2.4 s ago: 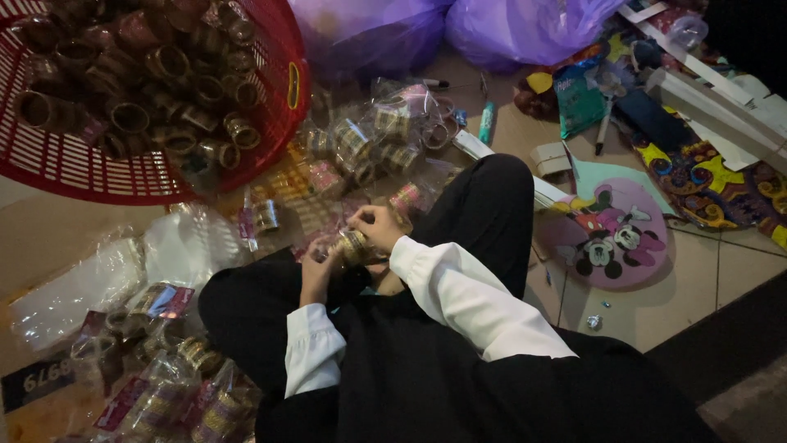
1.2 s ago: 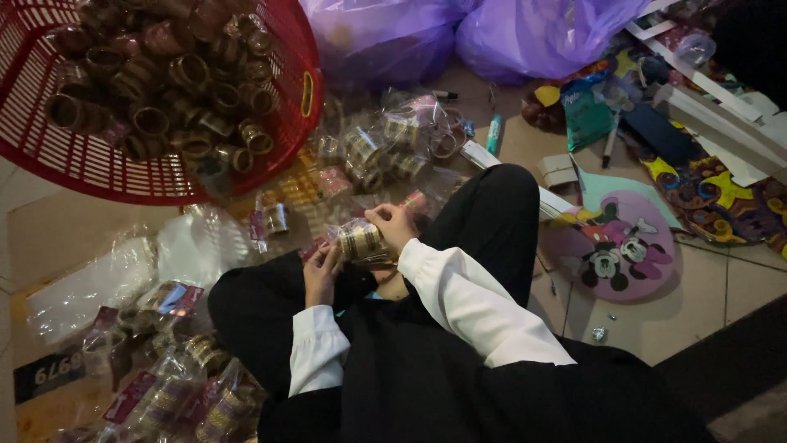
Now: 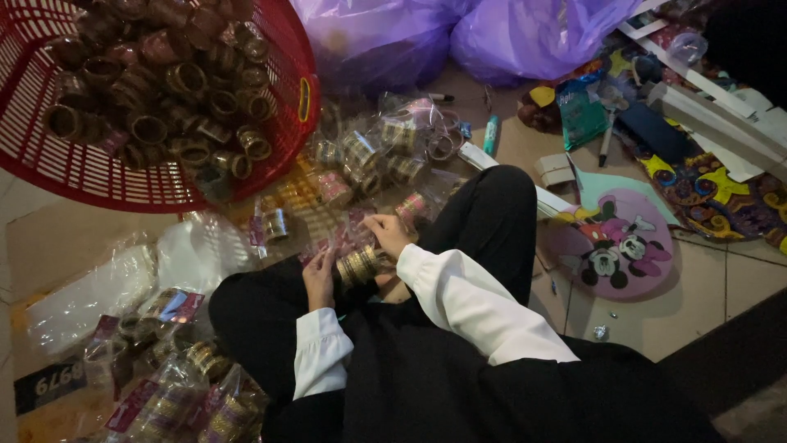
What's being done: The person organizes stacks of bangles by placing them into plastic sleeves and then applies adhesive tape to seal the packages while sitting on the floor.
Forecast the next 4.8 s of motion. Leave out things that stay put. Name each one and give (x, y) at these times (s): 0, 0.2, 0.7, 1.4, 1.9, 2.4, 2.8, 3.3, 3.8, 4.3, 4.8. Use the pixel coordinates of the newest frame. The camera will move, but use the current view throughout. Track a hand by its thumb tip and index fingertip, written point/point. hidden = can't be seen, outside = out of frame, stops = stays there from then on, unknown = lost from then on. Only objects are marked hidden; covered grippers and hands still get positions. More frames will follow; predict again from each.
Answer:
gold bangle stack in clear sleeve: (357, 265) (357, 266) (349, 272) (350, 268) (356, 272) (356, 274) (357, 275) (355, 271) (367, 282) (366, 280) (360, 272)
left hand: (332, 250)/(336, 250) (344, 248)/(345, 252) (321, 249)/(322, 248) (313, 255)/(317, 244) (317, 258)/(323, 254) (333, 254)/(324, 255) (331, 255)/(321, 249) (323, 263)/(329, 255) (350, 264)/(337, 268) (354, 258)/(348, 257) (349, 253)/(344, 253)
right hand: (364, 219)/(361, 227) (362, 220)/(360, 228) (362, 232)/(352, 225) (367, 228)/(354, 224) (367, 234)/(358, 232) (360, 243)/(356, 233) (360, 243)/(354, 233) (368, 245)/(361, 243) (361, 260)/(357, 253) (361, 246)/(360, 247) (376, 236)/(374, 227)

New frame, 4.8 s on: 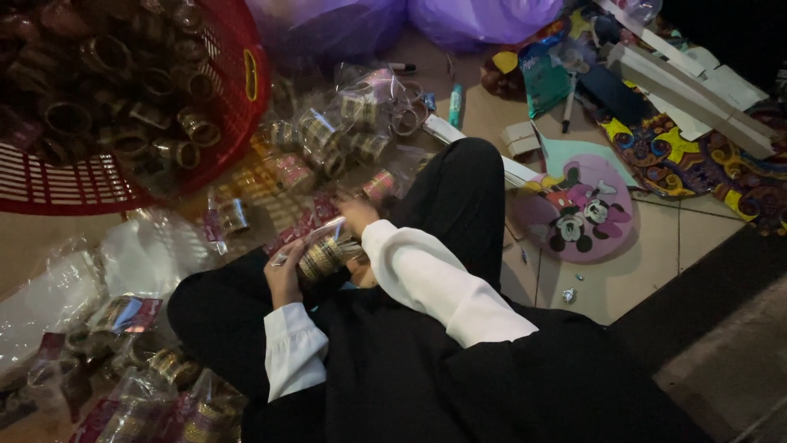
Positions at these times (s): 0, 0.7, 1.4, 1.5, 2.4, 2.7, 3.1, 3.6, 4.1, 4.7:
gold bangle stack in clear sleeve: (321, 257) (320, 260) (308, 264) (313, 265) (318, 267) stops
left hand: (306, 239)/(302, 239) (305, 240)/(300, 241) (286, 246)/(286, 246) (289, 248)/(288, 248) (307, 246)/(307, 242) (308, 245)/(309, 244) (307, 246)/(308, 244) (306, 247)/(307, 244) stops
right hand: (337, 217)/(334, 208) (323, 226)/(319, 203) (332, 226)/(322, 209) (330, 228)/(316, 209) (322, 229)/(324, 224) (325, 234)/(320, 224) (329, 233)/(324, 226) (323, 233)/(324, 226) (314, 228)/(315, 230) (316, 243)/(310, 239)

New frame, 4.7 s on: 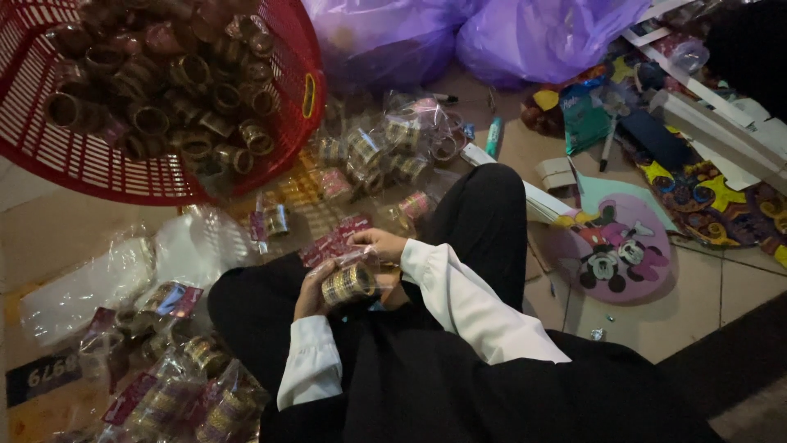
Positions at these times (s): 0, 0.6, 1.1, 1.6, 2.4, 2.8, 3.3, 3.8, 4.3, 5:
gold bangle stack in clear sleeve: (348, 282) (349, 282) (350, 286) (350, 288) (335, 272) (347, 281) stops
left hand: (336, 259)/(343, 257) (337, 260)/(345, 259) (338, 262)/(343, 260) (341, 262)/(345, 261) (318, 251)/(326, 248) (335, 257)/(340, 254) (341, 259)/(341, 255) (339, 257)/(341, 254) (343, 260)/(345, 255) (345, 259)/(348, 256)
right hand: (350, 255)/(344, 250) (352, 258)/(342, 250) (351, 251)/(345, 251) (353, 252)/(347, 249) (349, 239)/(344, 240) (347, 245)/(344, 236) (357, 244)/(354, 227) (361, 252)/(357, 241) (362, 249)/(357, 233) (360, 245)/(362, 229)

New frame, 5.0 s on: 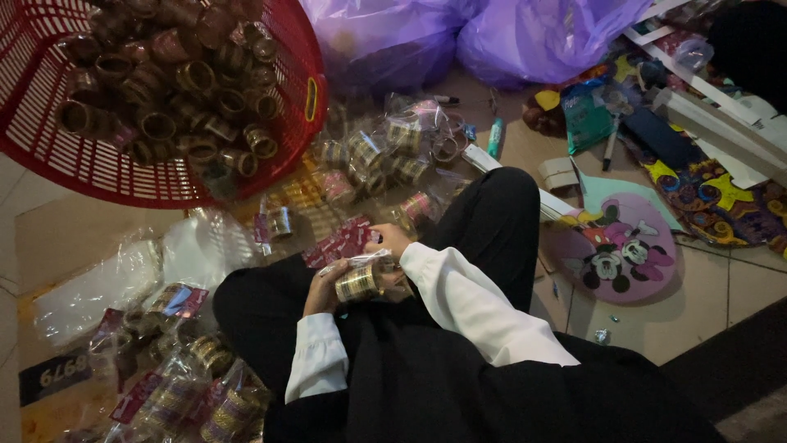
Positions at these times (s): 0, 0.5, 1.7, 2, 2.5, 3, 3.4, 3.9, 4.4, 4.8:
gold bangle stack in clear sleeve: (358, 282) (360, 283) (363, 283) (365, 284) (366, 285) (363, 286) (369, 289) stops
left hand: (350, 261)/(353, 258) (352, 260)/(352, 257) (358, 264)/(357, 261) (361, 267)/(362, 263) (365, 266)/(364, 262) (362, 267)/(360, 263) (364, 272)/(360, 268) (367, 266)/(363, 264) stops
right hand: (365, 247)/(366, 232) (361, 253)/(363, 234) (365, 233)/(359, 208) (357, 240)/(351, 221) (358, 256)/(352, 231) (362, 249)/(359, 244) (372, 237)/(371, 234) (366, 263)/(361, 252) (366, 267)/(360, 255) (365, 259)/(360, 253)

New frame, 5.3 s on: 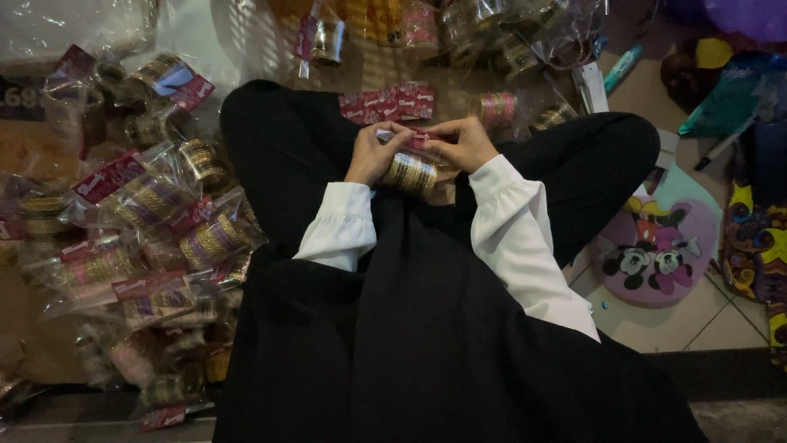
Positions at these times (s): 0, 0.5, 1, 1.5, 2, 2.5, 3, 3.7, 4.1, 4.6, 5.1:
gold bangle stack in clear sleeve: (409, 172) (413, 169) (402, 160) (401, 159) (404, 172) (410, 169) (414, 169) (423, 164) (431, 165) (379, 114) (342, 64)
small metal stapler: hidden hidden hidden hidden (459, 132) (480, 137) (474, 132) (512, 134) (516, 129) (462, 124) (421, 163)
maroon header label card: (416, 139) (415, 138) (414, 132) (407, 132) (404, 142) (400, 142) (398, 135) (404, 131) (407, 133) (367, 88) (320, 50)
left hand: (415, 133)/(412, 131) (406, 134)/(402, 136) (397, 131)/(387, 122) (397, 130)/(386, 120) (399, 138)/(389, 128) (414, 155)/(400, 134) (413, 146)/(404, 127) (417, 140)/(405, 134) (425, 144)/(407, 137) (355, 96)/(341, 85) (324, 71)/(298, 55)
right hand: (418, 148)/(417, 131) (422, 147)/(421, 132) (438, 123)/(433, 116) (432, 138)/(428, 136) (414, 137)/(422, 117) (410, 144)/(418, 124) (410, 139)/(422, 128) (415, 134)/(423, 117) (416, 129)/(426, 116) (429, 125)/(448, 112) (426, 163)/(426, 152)

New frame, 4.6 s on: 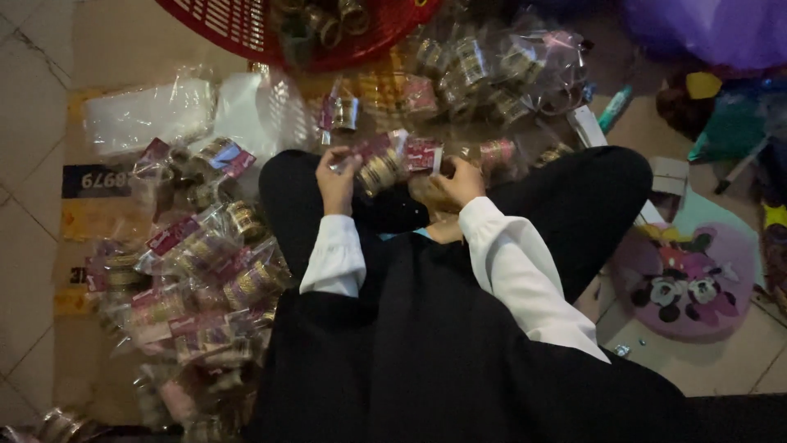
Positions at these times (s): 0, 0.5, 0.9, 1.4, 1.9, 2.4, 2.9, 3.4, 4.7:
gold bangle stack in clear sleeve: (379, 167) (345, 132) (375, 140) (366, 103) stops
pink bangle stack in clear sleeve: (419, 95) (419, 95) (419, 95) (419, 95) (419, 95) (430, 140) (433, 185) stops
small metal stapler: (437, 162) (412, 200) (416, 199) (435, 208) (435, 208) (435, 208) hidden hidden hidden
maroon header label card: (370, 149) (330, 124) (358, 131) (356, 116) (354, 99) stops
left hand: (362, 157)/(349, 149) (335, 140)/(313, 131) (359, 142)/(349, 136) (358, 145)/(342, 127) (383, 189)/(393, 173) (382, 189)/(391, 173) (395, 176)/(399, 162) (416, 169)/(414, 166) (415, 170)/(412, 167)
right hand: (429, 173)/(445, 160) (432, 206)/(431, 197) (429, 202)/(433, 195) (422, 179)/(426, 159) (420, 140)/(425, 112) (453, 140)/(453, 129) (464, 148)/(459, 139) (453, 152)/(455, 134) (464, 152)/(453, 156)

